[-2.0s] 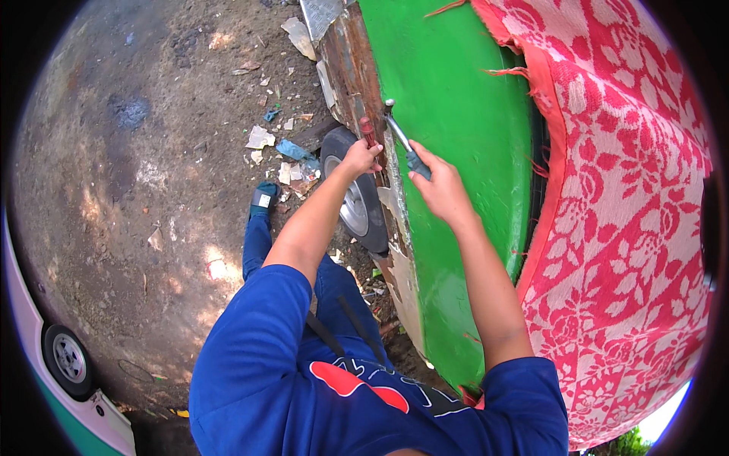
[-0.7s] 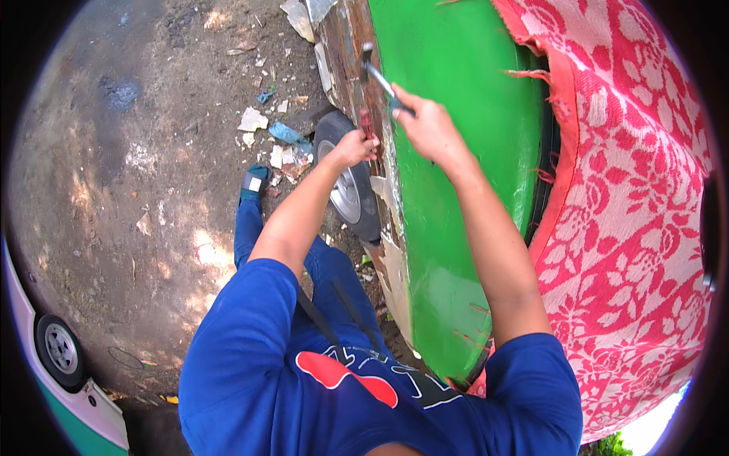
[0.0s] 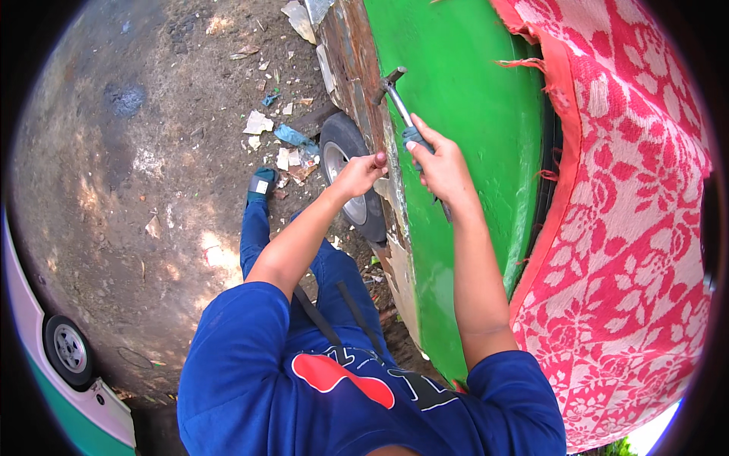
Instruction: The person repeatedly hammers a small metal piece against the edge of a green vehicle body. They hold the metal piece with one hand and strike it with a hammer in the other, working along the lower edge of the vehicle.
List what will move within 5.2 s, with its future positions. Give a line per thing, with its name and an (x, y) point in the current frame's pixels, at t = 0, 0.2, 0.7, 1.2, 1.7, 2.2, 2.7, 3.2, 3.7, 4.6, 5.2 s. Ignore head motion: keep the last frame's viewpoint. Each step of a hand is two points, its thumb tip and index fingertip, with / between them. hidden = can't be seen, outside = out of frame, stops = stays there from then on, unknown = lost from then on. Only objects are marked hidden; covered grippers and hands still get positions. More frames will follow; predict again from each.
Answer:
metal hammer with grey-blue grip: (408, 123) (412, 130) (405, 121) (394, 125) (394, 147) (428, 148) (431, 150) (422, 165) (436, 190) (451, 310) (408, 357)
red-handled screwdriver: (379, 163) (354, 146) (369, 133) (369, 137) (379, 149) (361, 165) (373, 144) (370, 179) (360, 172) (362, 210) (339, 255)
left hand: (384, 168)/(380, 166) (367, 150)/(367, 149) (379, 143)/(379, 144) (380, 149)/(380, 150) (385, 160)/(384, 160) (372, 170)/(374, 169) (381, 154)/(381, 153) (375, 188)/(376, 187) (371, 181)/(372, 178) (370, 221)/(373, 213) (351, 262)/(355, 256)
right hand: (411, 144)/(413, 115) (414, 156)/(417, 127) (409, 146)/(410, 120) (402, 152)/(399, 129) (406, 169)/(403, 145) (426, 171)/(431, 144) (432, 176)/(434, 148) (423, 188)/(425, 159) (436, 217)/(441, 188) (435, 326)/(455, 307) (393, 370)/(402, 354)

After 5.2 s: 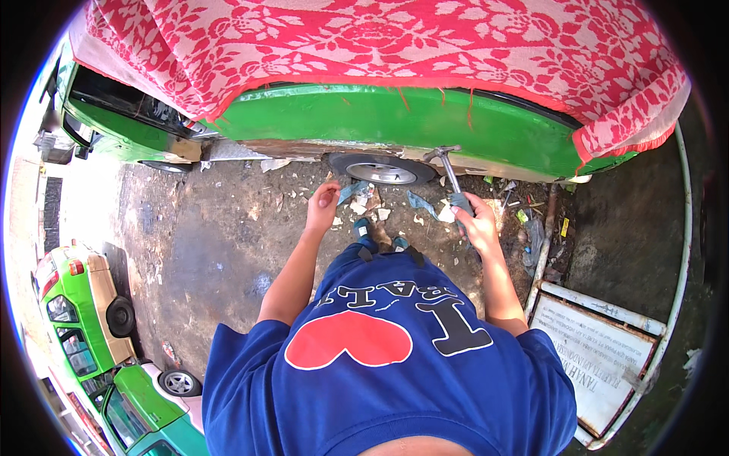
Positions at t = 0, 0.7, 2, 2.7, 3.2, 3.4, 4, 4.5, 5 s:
metal hammer with grey-blue grip: (456, 189) (441, 222) (425, 215) (422, 208) (412, 200) (428, 206) (431, 205) (419, 201) (431, 217)
red-handled screwdriver: (327, 197) (378, 186) (400, 172) (401, 172) (406, 163) (406, 165) (403, 168) (398, 174) (388, 182)
left hand: (339, 193)/(337, 189) (378, 189)/(384, 187) (400, 178)/(399, 171) (400, 176)/(400, 171) (405, 169)/(404, 163) (403, 169)/(403, 163) (401, 170)/(402, 166) (396, 175)/(398, 171) (387, 187)/(398, 185)
right hand: (451, 210)/(456, 194) (431, 234)/(441, 225) (418, 217)/(428, 214) (421, 209)/(428, 207) (416, 202)/(424, 199) (429, 207)/(436, 204) (430, 211)/(431, 202) (424, 207)/(428, 201) (429, 221)/(428, 216)

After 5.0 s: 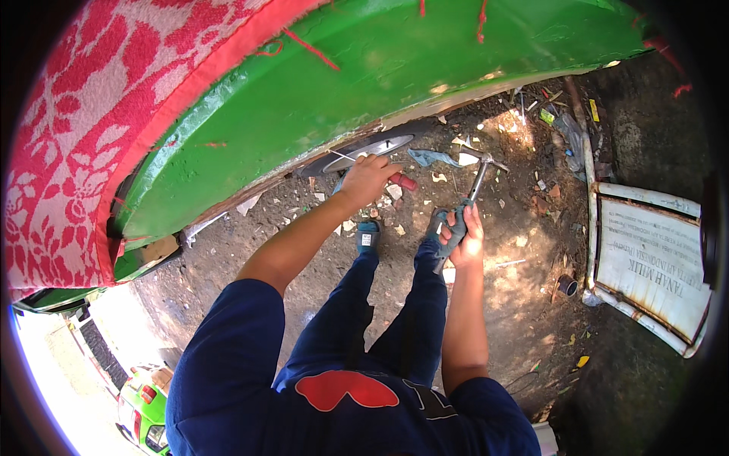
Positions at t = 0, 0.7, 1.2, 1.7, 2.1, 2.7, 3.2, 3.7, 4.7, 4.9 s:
metal hammer with grey-blue grip: (470, 198) (471, 201) (474, 183) (461, 207) (432, 234) (383, 218) (415, 225) (428, 228) (443, 225) (432, 213)
red-handled screwdriver: (385, 173) (386, 169) (381, 169) (371, 182) (352, 186) (353, 152) (358, 194) (366, 182) (318, 181) (320, 169)
left hand: (386, 180)/(399, 170) (388, 170)/(396, 164) (389, 177)/(384, 170) (365, 190)/(375, 176) (351, 186)/(355, 174) (345, 160)/(345, 154) (357, 199)/(358, 186) (363, 190)/(363, 176) (324, 168)/(327, 165) (329, 156)/(330, 152)
right hand: (470, 206)/(464, 197) (465, 212)/(461, 203) (471, 200)/(464, 191) (460, 226)/(455, 216) (425, 252)/(425, 237) (396, 243)/(397, 217) (410, 249)/(420, 222) (423, 250)/(433, 222) (438, 247)/(446, 218) (427, 236)/(436, 208)

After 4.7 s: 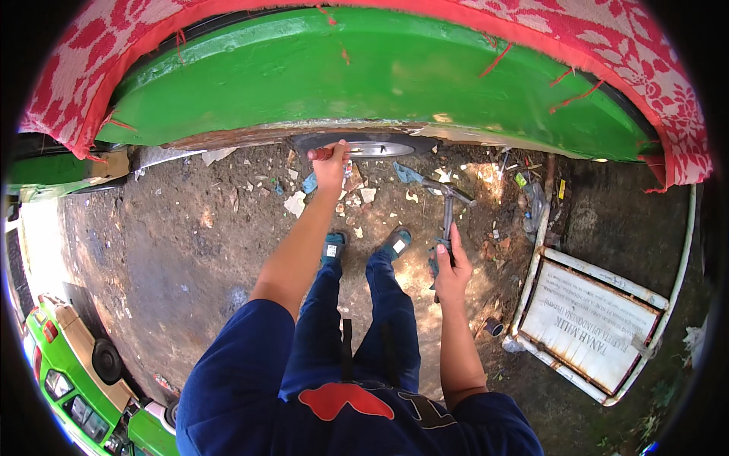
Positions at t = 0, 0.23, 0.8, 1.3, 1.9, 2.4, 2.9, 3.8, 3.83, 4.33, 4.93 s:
metal hammer with grey-blue grip: (447, 230) (441, 218) (439, 199) (445, 204) (447, 214) (451, 219) (507, 264) (543, 295) (548, 293) (554, 267) (563, 263)
red-handled screwdriver: (330, 153) (333, 143) (337, 142) (352, 141) (338, 138) (337, 140) (308, 190) (368, 193) (372, 193) (399, 183) (383, 174)
left hand: (343, 144)/(345, 142) (349, 135)/(349, 132) (349, 127)/(354, 130) (363, 131)/(363, 135) (355, 128)/(355, 129) (351, 137)/(350, 135) (327, 187)/(325, 177) (402, 192)/(392, 183) (406, 191)/(396, 182) (427, 185)/(420, 174) (411, 175)/(406, 160)
right hand: (438, 247)/(450, 226) (432, 235)/(443, 214) (431, 213)/(443, 193) (438, 217)/(449, 198) (440, 225)/(452, 207) (442, 232)/(455, 212) (494, 281)/(504, 258) (528, 314)/(537, 293) (531, 315)/(540, 291) (543, 288)/(551, 262) (549, 283)/(556, 262)

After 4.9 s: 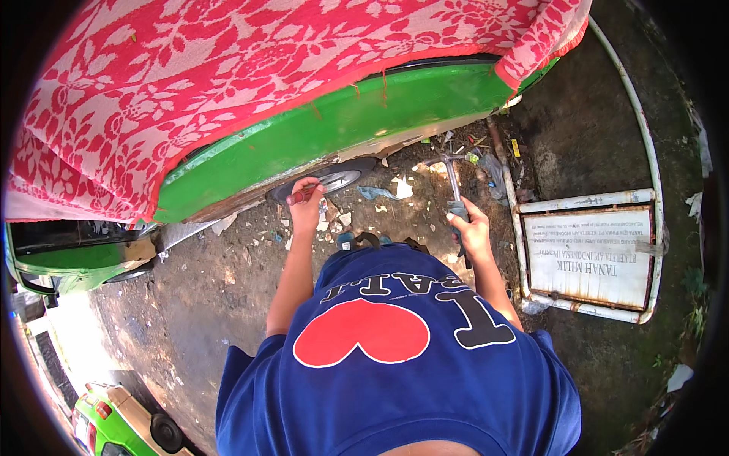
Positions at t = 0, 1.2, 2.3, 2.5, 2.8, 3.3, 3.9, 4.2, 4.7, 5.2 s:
metal hammer with grey-blue grip: (457, 197) (428, 217) (418, 207) (416, 206) (408, 194) (369, 160) (293, 169) (290, 167) (290, 170) (290, 160)
red-handled screwdriver: (305, 193) (321, 184) (319, 182) (319, 183) (324, 184) (316, 174) (316, 167) stops
left hand: (321, 187)/(316, 180) (333, 180)/(330, 177) (320, 175)/(322, 174) (321, 176)/(323, 175) (327, 176)/(328, 176) (320, 165)/(316, 166) (321, 163)/(321, 164) (322, 161)/(321, 163) stops
right hand: (449, 216)/(453, 200) (422, 233)/(425, 221) (414, 227)/(416, 214) (412, 226)/(415, 215) (405, 214)/(408, 195) (380, 174)/(372, 157) (311, 164)/(291, 162) (301, 162)/(284, 163) (311, 164)/(294, 165) (306, 159)/(290, 159)

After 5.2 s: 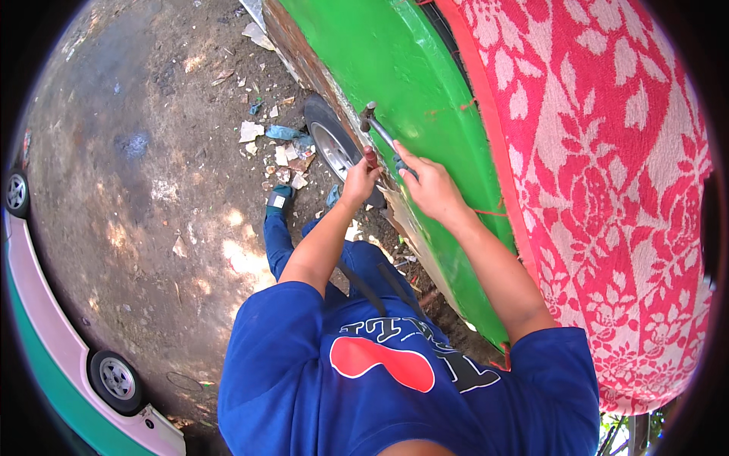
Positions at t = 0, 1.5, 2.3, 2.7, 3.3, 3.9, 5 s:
metal hammer with grey-blue grip: (393, 148) (393, 160) (434, 225) (425, 252) (434, 273) (434, 270) (436, 323)
red-handled screwdriver: (371, 162) (378, 168) (350, 174) (367, 191) (365, 188) (352, 192) (340, 195)
left hand: (379, 170)/(375, 165) (382, 175)/(379, 168) (360, 180)/(357, 179) (375, 199)/(370, 186) (379, 195)/(371, 190) (364, 199)/(360, 192) (350, 208)/(354, 196)
right hand: (401, 174)/(394, 146) (402, 191)/(396, 162) (434, 249)/(439, 222) (421, 276)/(430, 251) (426, 295)/(437, 274) (425, 297)/(439, 274) (419, 335)/(431, 326)

